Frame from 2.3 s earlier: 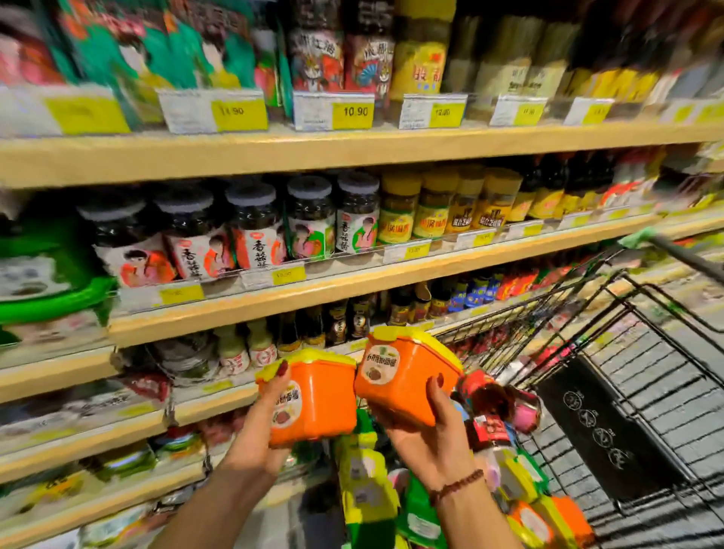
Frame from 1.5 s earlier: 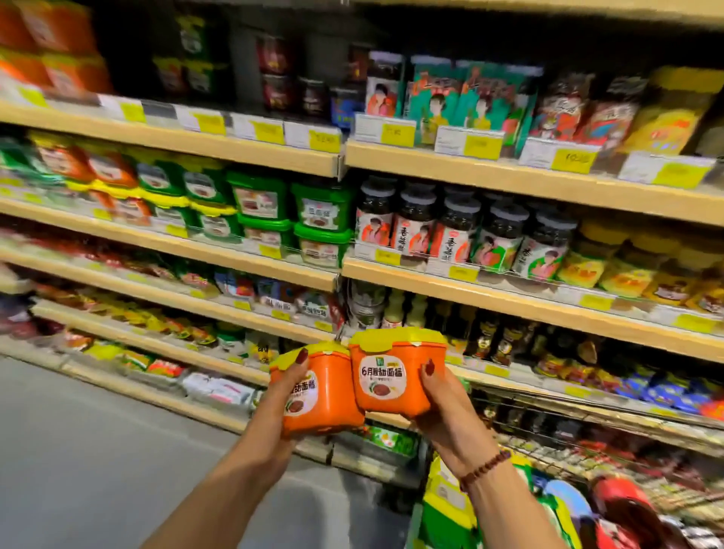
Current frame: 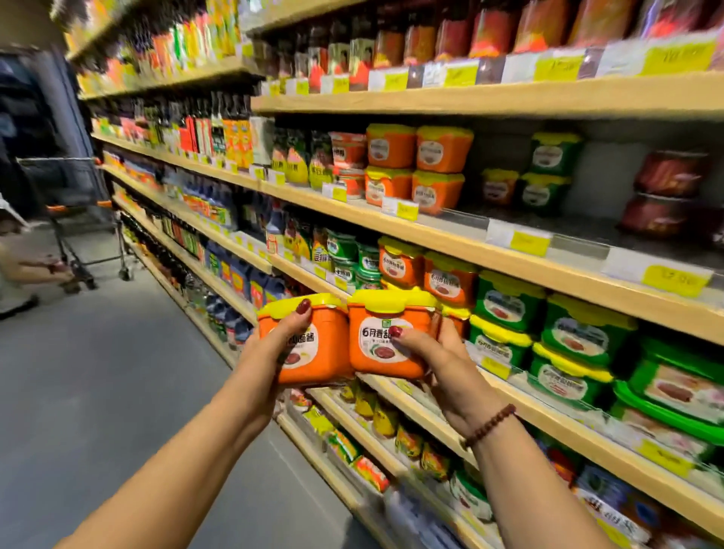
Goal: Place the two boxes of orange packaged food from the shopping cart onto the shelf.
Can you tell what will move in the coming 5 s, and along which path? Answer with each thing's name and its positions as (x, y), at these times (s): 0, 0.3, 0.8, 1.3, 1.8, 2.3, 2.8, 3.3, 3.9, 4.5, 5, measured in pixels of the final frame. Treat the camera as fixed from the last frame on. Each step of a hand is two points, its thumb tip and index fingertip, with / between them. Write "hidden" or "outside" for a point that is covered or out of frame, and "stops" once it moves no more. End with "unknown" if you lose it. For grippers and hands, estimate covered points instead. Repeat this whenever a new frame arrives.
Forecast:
orange tub with yellow lid: (305, 340) (330, 257) (344, 184) (343, 161) (341, 160) (342, 161) (346, 160) (381, 150) (422, 150) stops
orange tub with yellow lid: (393, 333) (403, 245) (389, 170) (380, 153) (381, 158) (387, 164) (389, 168) (364, 151) (364, 151) (391, 167) (406, 183)
left hand: (316, 313)/(318, 313) (334, 231)/(338, 236) (352, 168)/(353, 172) (343, 145)/(356, 150) (334, 145)/(354, 152) (334, 147)/(354, 154) (340, 144)/(357, 149) (390, 138)/(389, 139) (410, 148)/(405, 158) (404, 178)/(402, 158) (404, 175)/(402, 162)
right hand: (392, 339)/(404, 307) (395, 252)/(406, 242) (399, 187)/(407, 183) (398, 170)/(414, 170) (400, 171)/(415, 172) (409, 182)/(412, 176) (398, 190)/(416, 199) (379, 165)/(412, 149) (417, 163)/(441, 141) (413, 176)/(432, 170) (418, 177)/(434, 171)

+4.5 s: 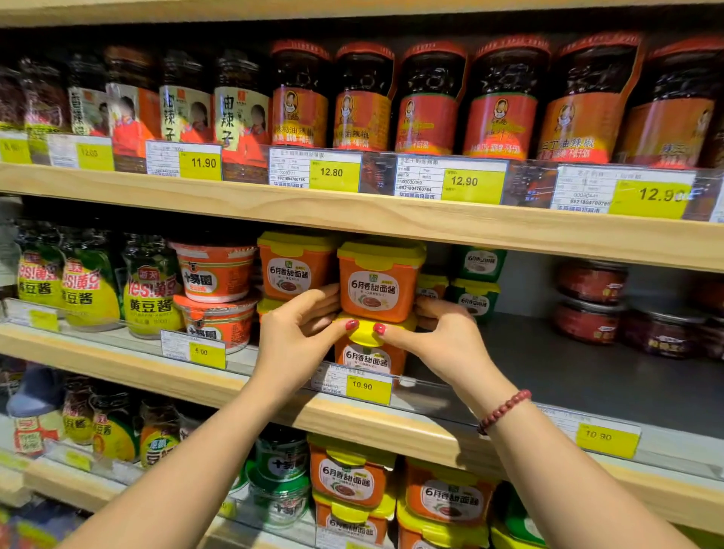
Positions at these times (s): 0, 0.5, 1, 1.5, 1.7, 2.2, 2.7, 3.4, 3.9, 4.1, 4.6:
left hand: (349, 325)/(341, 290) (347, 320)/(338, 295) (345, 322)/(337, 298) (548, 455)/(540, 400) outside unknown
right hand: (373, 325)/(391, 306) (375, 322)/(389, 304) (379, 324)/(396, 305) (615, 505)/(629, 453) outside unknown

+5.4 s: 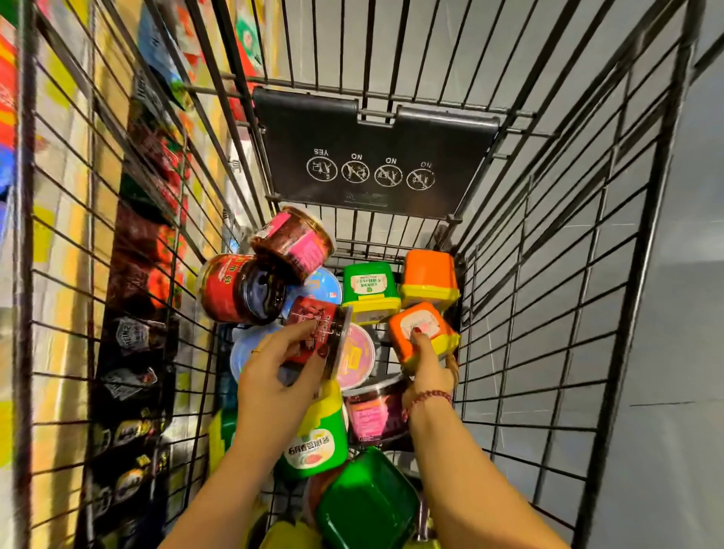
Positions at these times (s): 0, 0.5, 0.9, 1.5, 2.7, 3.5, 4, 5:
orange tub with yellow lid: (422, 334) (408, 327) (373, 349) (309, 316) (214, 374) outside hidden hidden
orange tub with yellow lid: (430, 278) (430, 278) (430, 278) (428, 276) (384, 310) outside hidden hidden
left hand: (321, 353)/(319, 324) (312, 341)/(322, 329) (327, 301)/(370, 330) (279, 306)/(289, 304) (120, 402)/(172, 388) unknown
right hand: (412, 334)/(436, 342) (401, 341)/(418, 317) (401, 361)/(377, 323) (417, 279)/(442, 275) (382, 301)/(394, 279) unknown

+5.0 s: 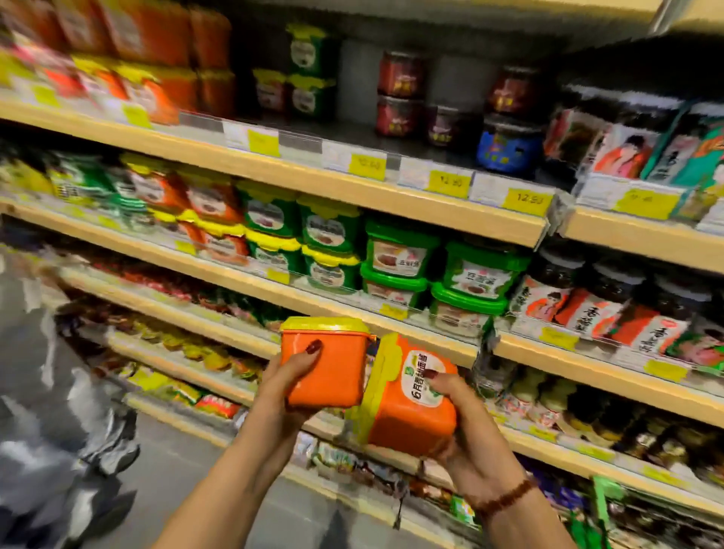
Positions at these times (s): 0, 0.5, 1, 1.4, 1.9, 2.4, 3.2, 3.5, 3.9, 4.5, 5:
orange tub with yellow lid: (325, 362) (202, 353) (29, 242) outside outside outside outside outside outside outside outside
orange tub with yellow lid: (408, 396) (335, 316) (163, 219) (82, 161) (73, 89) outside outside (15, 25) (44, 42) (61, 54) (73, 58)
left hand: (326, 362)/(319, 340) (187, 349)/(194, 322) outside/(26, 217) outside outside outside outside outside outside outside outside
right hand: (422, 385)/(410, 368) (356, 305)/(336, 294) (168, 226)/(164, 218) (48, 169)/(66, 168) (50, 95)/(73, 89) outside (10, 32)/(1, 21) (26, 37)/(22, 23) (37, 42)/(59, 42) (53, 56)/(84, 63) (76, 65)/(91, 32)

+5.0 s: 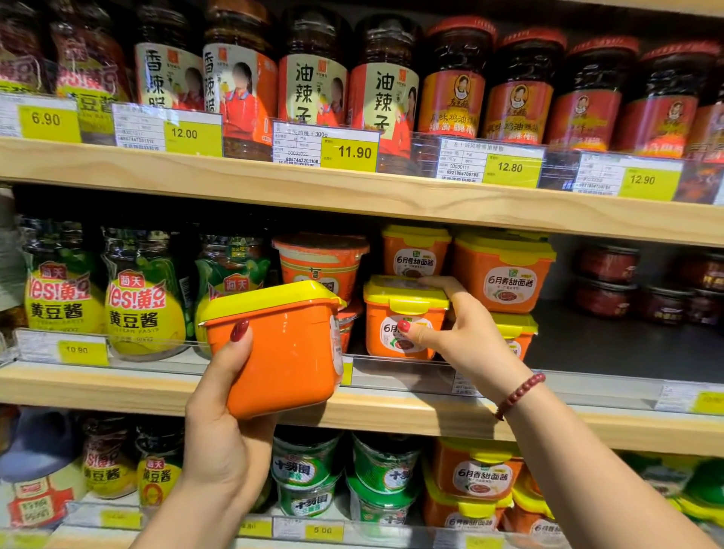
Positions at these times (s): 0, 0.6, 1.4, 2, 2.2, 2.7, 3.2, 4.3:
orange tub with yellow lid: (276, 349) (273, 356) (284, 355) (300, 347) (319, 339) (397, 312) (411, 276) (411, 271)
orange tub with yellow lid: (405, 318) (410, 326) (407, 322) (411, 338) (422, 345) stops
left hand: (243, 335)/(259, 315) (240, 342)/(260, 320) (251, 343)/(263, 319) (265, 336)/(278, 314) (283, 327)/(300, 306) (370, 286)/(377, 278) (371, 257)/(396, 272) (401, 266)/(381, 246)
right hand: (400, 325)/(416, 277) (405, 329)/(420, 288) (406, 328)/(420, 281) (412, 341)/(421, 301) (431, 335)/(435, 305) (425, 344)/(423, 289) (436, 295)/(434, 263) (451, 276)/(436, 258)

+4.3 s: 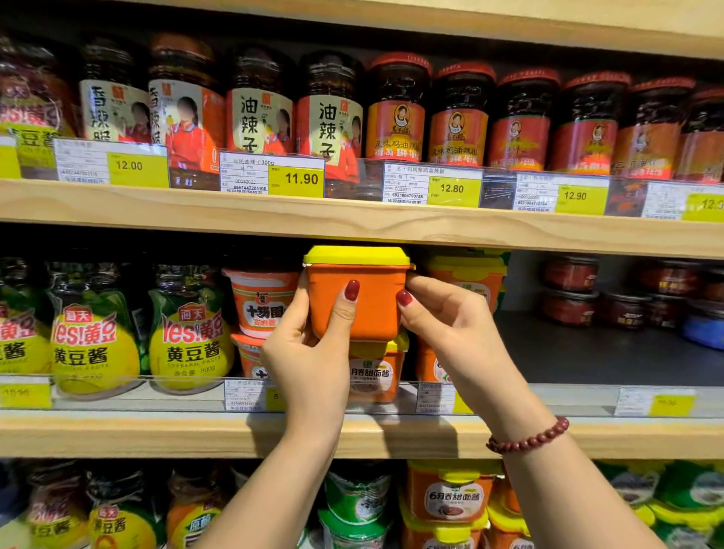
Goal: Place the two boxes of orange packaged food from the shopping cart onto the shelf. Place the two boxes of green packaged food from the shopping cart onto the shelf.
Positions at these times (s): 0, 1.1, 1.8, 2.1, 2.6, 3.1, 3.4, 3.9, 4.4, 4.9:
orange tub with yellow lid: (356, 292) (364, 290) (373, 288) (373, 289) (378, 295) hidden hidden hidden hidden hidden
left hand: (349, 287)/(333, 269) (346, 320)/(321, 288) (349, 318)/(342, 288) (349, 322)/(342, 290) (416, 395)/(415, 360) outside outside outside outside outside
right hand: (400, 295)/(388, 278) (378, 301)/(384, 306) (397, 305)/(395, 321) (398, 311)/(393, 327) (492, 425)/(504, 388) outside outside outside outside outside

